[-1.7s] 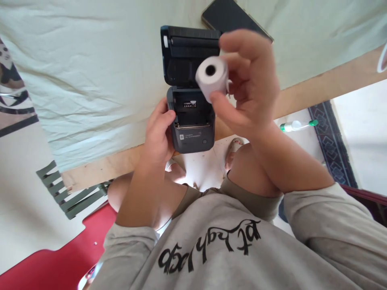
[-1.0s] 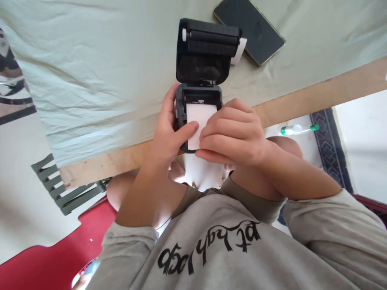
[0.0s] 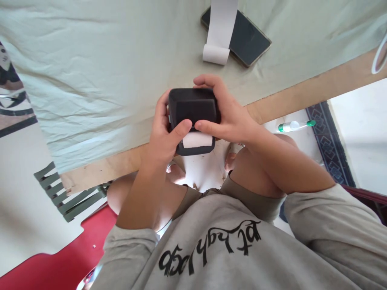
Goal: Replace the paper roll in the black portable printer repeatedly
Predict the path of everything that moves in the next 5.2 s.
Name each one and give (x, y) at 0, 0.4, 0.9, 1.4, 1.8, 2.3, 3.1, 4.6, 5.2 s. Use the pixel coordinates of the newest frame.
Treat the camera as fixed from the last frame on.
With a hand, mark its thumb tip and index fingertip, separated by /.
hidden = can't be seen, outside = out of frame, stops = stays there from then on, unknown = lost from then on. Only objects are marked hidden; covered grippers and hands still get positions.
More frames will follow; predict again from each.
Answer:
black portable printer: (193, 117) (190, 115) (190, 114) (189, 115) (192, 108) (201, 100) (195, 98) (182, 94) (183, 93)
white paper roll with narrow core: (197, 140) (193, 137) (194, 136) (190, 137) (194, 115) (198, 122) (307, 40) (287, 49) (287, 49)
thin paper roll with wide black core: (216, 52) (216, 52) (216, 52) (216, 52) (216, 52) (216, 52) (216, 52) (252, 65) (240, 74)
left hand: (187, 127)/(178, 96) (189, 114)/(178, 94) (158, 98)/(179, 97) (158, 98)/(178, 100) (167, 99)/(182, 96) (180, 104)/(193, 103) (173, 102)/(180, 89) (160, 93)/(177, 93) (158, 95)/(175, 95)
right hand: (195, 126)/(191, 88) (193, 121)/(188, 85) (197, 116)/(190, 80) (198, 134)/(190, 90) (232, 78)/(230, 78) (203, 115)/(198, 111) (277, 60)/(297, 42) (240, 78)/(243, 75) (240, 65)/(239, 56)

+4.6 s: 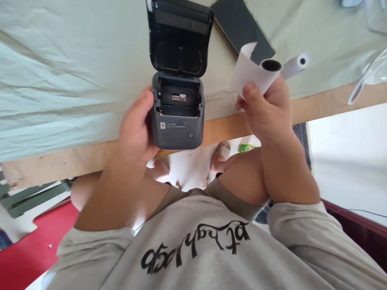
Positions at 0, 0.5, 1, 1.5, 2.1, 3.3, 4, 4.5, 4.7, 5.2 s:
black portable printer: (178, 90) (179, 90) (180, 90) (184, 91) (182, 90) (183, 102) (183, 114) stops
thin paper roll with wide black core: (257, 75) (243, 82) (242, 81) (219, 89) (187, 101) (186, 125) (186, 137) (185, 140) stops
left hand: (151, 84)/(173, 89) (150, 86)/(170, 90) (154, 86)/(172, 89) (158, 88)/(173, 88) (171, 110)/(168, 87) (186, 130)/(172, 83) (175, 108)/(171, 87) (154, 92)/(170, 83) stops
right hand: (242, 86)/(245, 84) (245, 72)/(244, 62) (240, 75)/(242, 56) unknown

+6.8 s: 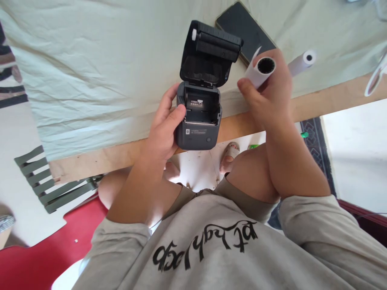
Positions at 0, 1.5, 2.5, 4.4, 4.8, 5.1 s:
black portable printer: (201, 97) (202, 95) (202, 95) (196, 111) stops
white paper roll with narrow core: (302, 63) hidden (202, 122) (198, 133) stops
thin paper roll with wide black core: (260, 72) hidden (245, 79) stops
left hand: (183, 101)/(183, 86) (186, 101)/(186, 86) (203, 129)/(187, 85) (169, 92)/(187, 100) (171, 94)/(185, 94) (168, 93)/(186, 96)

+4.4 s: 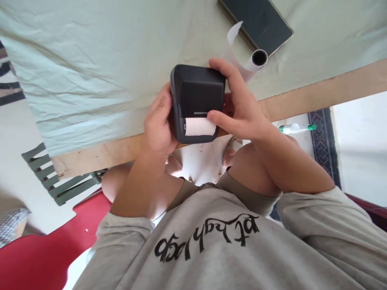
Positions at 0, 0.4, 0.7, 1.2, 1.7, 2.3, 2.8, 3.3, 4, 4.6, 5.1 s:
black portable printer: (197, 101) (197, 102) (198, 101) (201, 80) (206, 84) (203, 84) (204, 83) (202, 83) stops
white paper roll with narrow core: (200, 126) (198, 127) (199, 127) (202, 105) (205, 112) (351, 25) (305, 52) stops
thin paper roll with wide black core: (251, 64) (251, 64) (251, 64) (251, 64) (251, 64) (251, 64) (251, 64) (249, 65) (246, 67) (257, 63) (206, 85)
left hand: (167, 81)/(187, 90) (169, 83)/(185, 83) (166, 82)/(186, 85) (183, 93)/(189, 81) (187, 98)/(194, 84) (183, 93)/(189, 81) stops

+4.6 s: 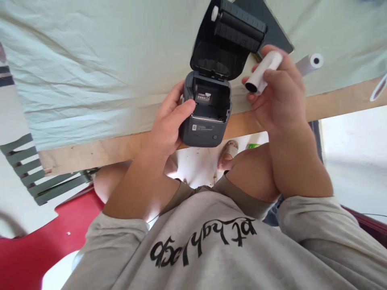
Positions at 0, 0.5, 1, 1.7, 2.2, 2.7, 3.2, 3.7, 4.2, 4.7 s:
black portable printer: (210, 87) (209, 86) (209, 84) (212, 85) (209, 85) (209, 93) (207, 106) (206, 106) (209, 106) (205, 104)
thin paper roll with wide black core: (264, 72) (221, 88) (209, 98) (212, 100) (208, 111) (209, 116) (209, 133) (208, 131) (209, 133) (204, 132)
left hand: (196, 95)/(199, 83) (195, 95)/(199, 85) (195, 97)/(198, 83) (196, 97)/(200, 85) (202, 114)/(193, 73) (206, 123)/(191, 75) (202, 117)/(190, 77) (201, 114)/(191, 78) (185, 101)/(198, 80) (178, 87)/(192, 89)
right hand: (262, 74)/(265, 50) (227, 109)/(218, 80) (220, 96)/(217, 95) (229, 100)/(215, 97) (217, 131)/(209, 134) (266, 66)/(257, 44) (213, 115)/(213, 78) (212, 117)/(211, 77) (212, 126)/(213, 76) (212, 126)/(211, 73)

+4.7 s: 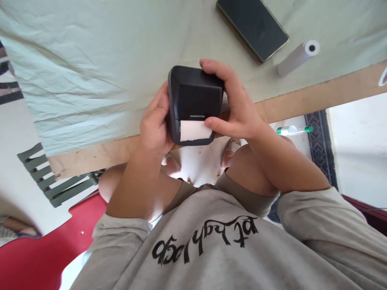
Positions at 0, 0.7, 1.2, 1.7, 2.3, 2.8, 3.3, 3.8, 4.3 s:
black portable printer: (195, 103) (206, 83) (206, 79) (194, 84) (200, 82) (201, 80) (197, 80) (194, 81) (197, 102)
white paper roll with narrow core: (299, 58) (299, 58) (299, 58) (299, 58) (299, 54) (340, 39) (203, 86) (194, 110) (200, 128)
thin paper roll with wide black core: (195, 130) (205, 113) (211, 112) (254, 74) (245, 75) stops
left hand: (166, 89)/(182, 89) (186, 98)/(198, 78) (184, 97)/(195, 83) (166, 84)/(185, 87) (174, 88)/(189, 87) (178, 90)/(191, 82) (179, 93)/(189, 81) (193, 113)/(184, 89) (199, 122)/(184, 86)
right hand: (203, 125)/(197, 72) (211, 91)/(211, 96) (215, 120)/(208, 84) (234, 85)/(243, 69) (283, 65)/(304, 32) (309, 49)/outside (213, 97)/(202, 95) (200, 133)/(204, 131) (247, 84)/(246, 47)

